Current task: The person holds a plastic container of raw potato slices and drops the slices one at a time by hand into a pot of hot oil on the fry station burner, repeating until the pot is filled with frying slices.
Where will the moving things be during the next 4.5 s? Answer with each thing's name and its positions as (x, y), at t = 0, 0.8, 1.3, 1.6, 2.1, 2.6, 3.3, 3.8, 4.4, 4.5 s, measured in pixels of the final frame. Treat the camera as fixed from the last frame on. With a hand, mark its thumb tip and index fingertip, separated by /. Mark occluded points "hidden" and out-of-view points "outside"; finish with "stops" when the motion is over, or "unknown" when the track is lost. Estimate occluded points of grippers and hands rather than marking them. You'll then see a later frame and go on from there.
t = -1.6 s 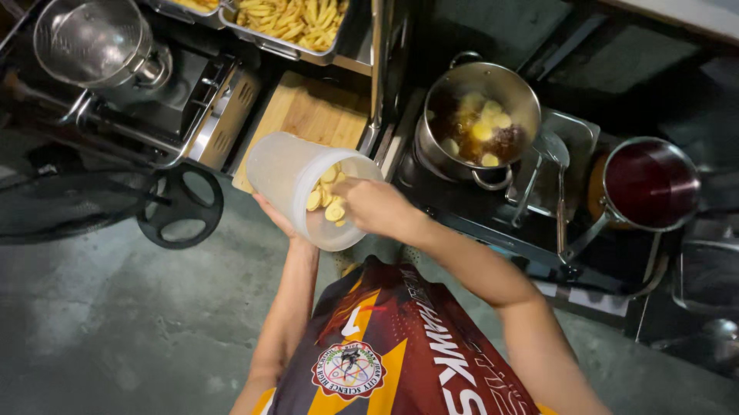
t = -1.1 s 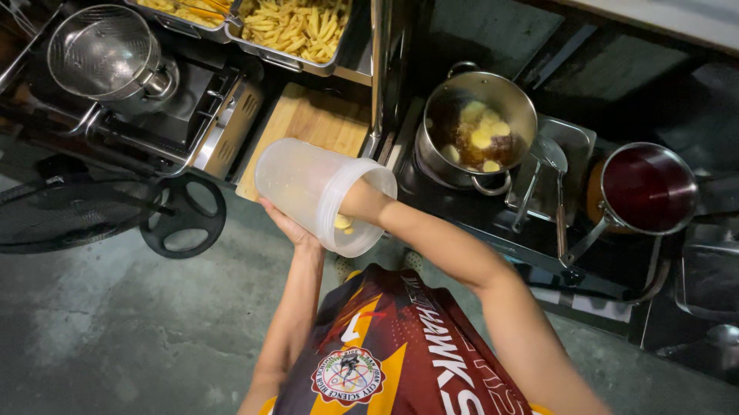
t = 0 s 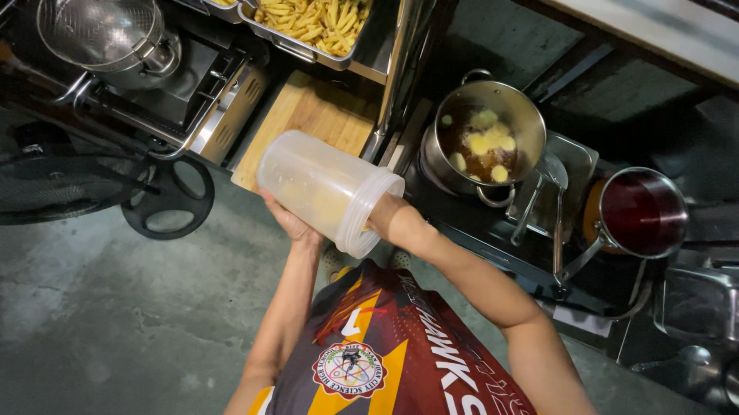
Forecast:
translucent plastic container: (329, 191) (318, 202) (314, 203) (318, 200) (327, 194) (326, 198) (326, 201) (315, 205) stops
round potato slice: hidden (473, 138) (502, 143) hidden hidden hidden hidden hidden hidden hidden
round potato slice: hidden hidden hidden hidden hidden hidden (362, 228) (480, 141) (491, 116) (486, 115)
left hand: (259, 192)/(285, 162) (256, 206)/(281, 172) (251, 211)/(275, 175) (253, 204)/(276, 171) (260, 197)/(286, 166) (259, 200)/(275, 171) (259, 205)/(281, 175) (252, 212)/(276, 177) (245, 217)/(268, 180) (246, 216)/(270, 178)
right hand: (365, 222)/(363, 207) (484, 150)/(476, 145) (502, 155)/(501, 147) (487, 154)/(484, 149) (365, 222)/(360, 204) (364, 229)/(356, 217) (369, 242)/(369, 236) (476, 140)/(479, 136) (494, 117)/(492, 107) (492, 116)/(491, 99)

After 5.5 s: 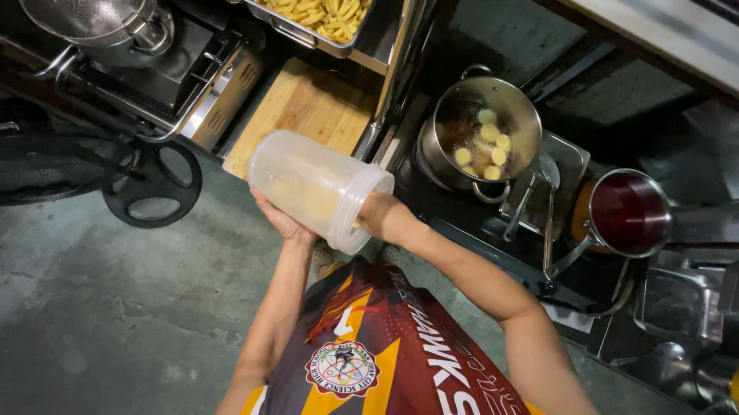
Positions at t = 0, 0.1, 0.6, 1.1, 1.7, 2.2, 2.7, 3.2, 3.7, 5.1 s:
round potato slice: hidden hidden (358, 224) (392, 197) (473, 132) hidden hidden hidden hidden hidden
left hand: (250, 193)/(276, 162) (249, 194)/(272, 163) (250, 196)/(275, 167) (248, 200)/(273, 169) (243, 204)/(270, 167) (241, 202)/(269, 166) (255, 191)/(263, 159) (263, 199)/(260, 166) (248, 203)/(273, 168) (259, 185)/(284, 152)
right hand: (358, 220)/(351, 206) (359, 222)/(352, 210) (365, 228)/(359, 217) (409, 193)/(405, 188) (470, 139)/(468, 125) (446, 156)/(442, 149) (351, 214)/(342, 196) (342, 214)/(334, 191) (380, 207)/(378, 198) (308, 183)/(305, 165)

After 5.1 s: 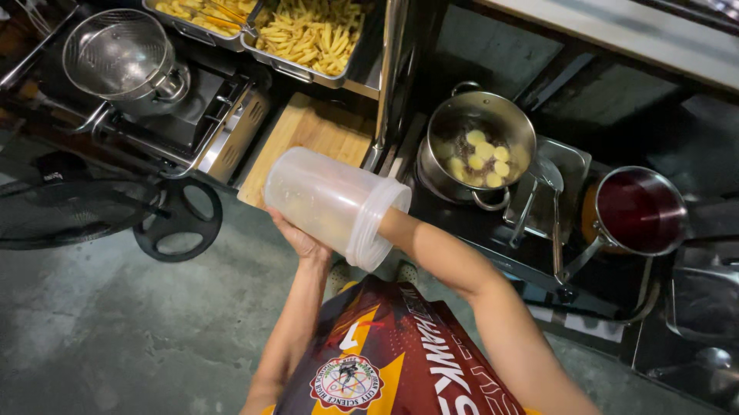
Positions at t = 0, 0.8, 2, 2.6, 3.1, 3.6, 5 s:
translucent plastic container: (336, 207) (325, 204) (325, 213) (311, 216) (311, 218) (322, 205) (318, 216)
round potato slice: hidden hidden hidden (443, 160) (490, 156) hidden hidden
left hand: (266, 210)/(289, 178) (256, 210)/(282, 178) (260, 217)/(283, 188) (250, 224)/(275, 188) (249, 228)/(273, 192) (256, 213)/(280, 182) (256, 223)/(279, 191)
right hand: (314, 205)/(309, 189) (364, 236)/(356, 217) (355, 241)/(344, 220) (445, 170)/(449, 165) (491, 151)/(487, 145) (385, 226)/(379, 211) (424, 199)/(426, 196)

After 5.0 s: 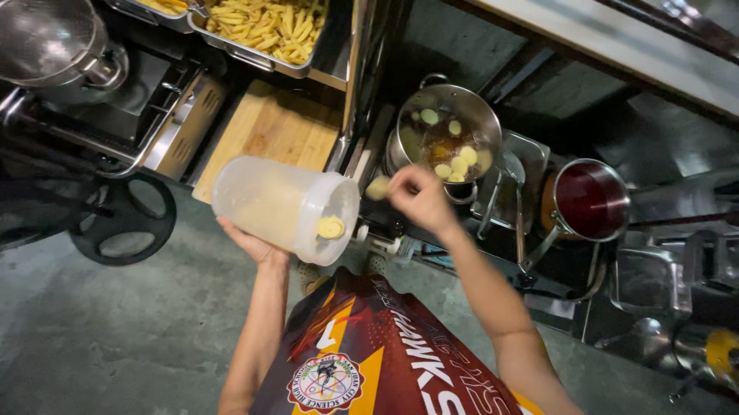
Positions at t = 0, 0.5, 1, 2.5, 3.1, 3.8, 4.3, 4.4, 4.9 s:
round potato slice: (378, 188) (454, 126) hidden hidden hidden hidden hidden hidden hidden
round potato slice: hidden hidden hidden (332, 232) (326, 232) (459, 150) hidden hidden hidden
left hand: (217, 220)/(241, 184) (214, 225)/(239, 186) (211, 224)/(236, 186) (213, 219)/(237, 184) (211, 226)/(234, 190) (210, 233)/(236, 194) (205, 231)/(230, 190) (207, 229)/(231, 188) (217, 214)/(242, 179)
right hand: (395, 190)/(397, 187) (457, 124)/(460, 120) (408, 168)/(404, 163) (336, 240)/(317, 219) (340, 238)/(335, 231) (466, 136)/(460, 133) (488, 123)/(480, 104) (487, 119)/(479, 100) (335, 231)/(324, 213)

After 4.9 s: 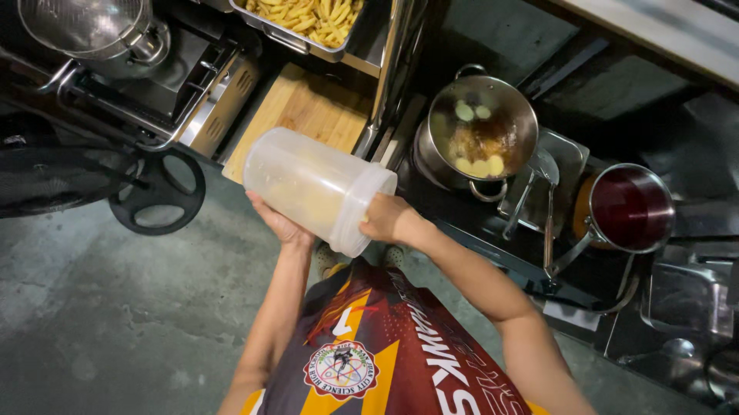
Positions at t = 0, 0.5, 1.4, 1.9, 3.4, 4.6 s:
translucent plastic container: (319, 190) (313, 193) (314, 196) (301, 197) (293, 199) (321, 181)
left hand: (247, 194)/(272, 162) (241, 199)/(267, 166) (245, 200)/(271, 169) (236, 206)/(262, 170) (230, 208)/(253, 174) (251, 184)/(277, 156)
right hand: (358, 221)/(349, 202) (358, 217)/(346, 206) (347, 219)/(330, 204) (437, 157)/(440, 152) (465, 154)/(464, 146) (297, 192)/(286, 177)

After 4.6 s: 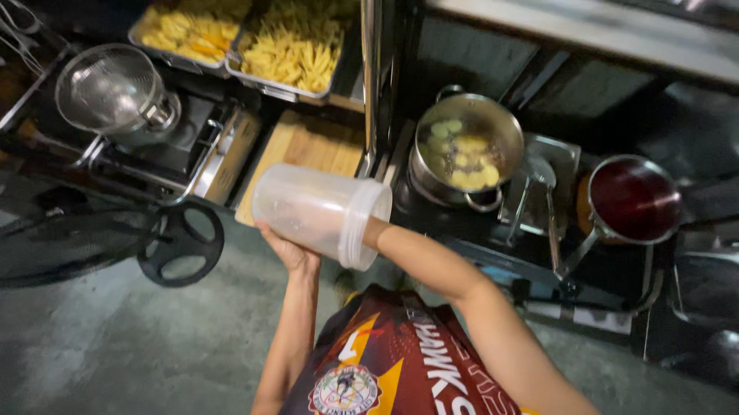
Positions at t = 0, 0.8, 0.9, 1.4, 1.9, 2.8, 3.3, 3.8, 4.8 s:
translucent plastic container: (321, 214) (329, 208) (328, 208) (301, 206) (305, 209) (297, 218) (310, 214) (306, 217) (312, 218)
left hand: (256, 225)/(278, 197) (266, 209)/(282, 187) (265, 208)/(281, 185) (232, 222)/(257, 187) (233, 220)/(257, 188) (229, 235)/(252, 197) (241, 223)/(265, 189) (239, 228)/(263, 195) (244, 229)/(271, 198)
right hand: (300, 228)/(288, 215) (314, 224)/(305, 208) (318, 222)/(308, 206) (346, 244)/(335, 223) (340, 239)/(329, 225) (455, 159)/(446, 152) (335, 245)/(330, 226) (353, 248)/(346, 228) (366, 231)/(359, 219)

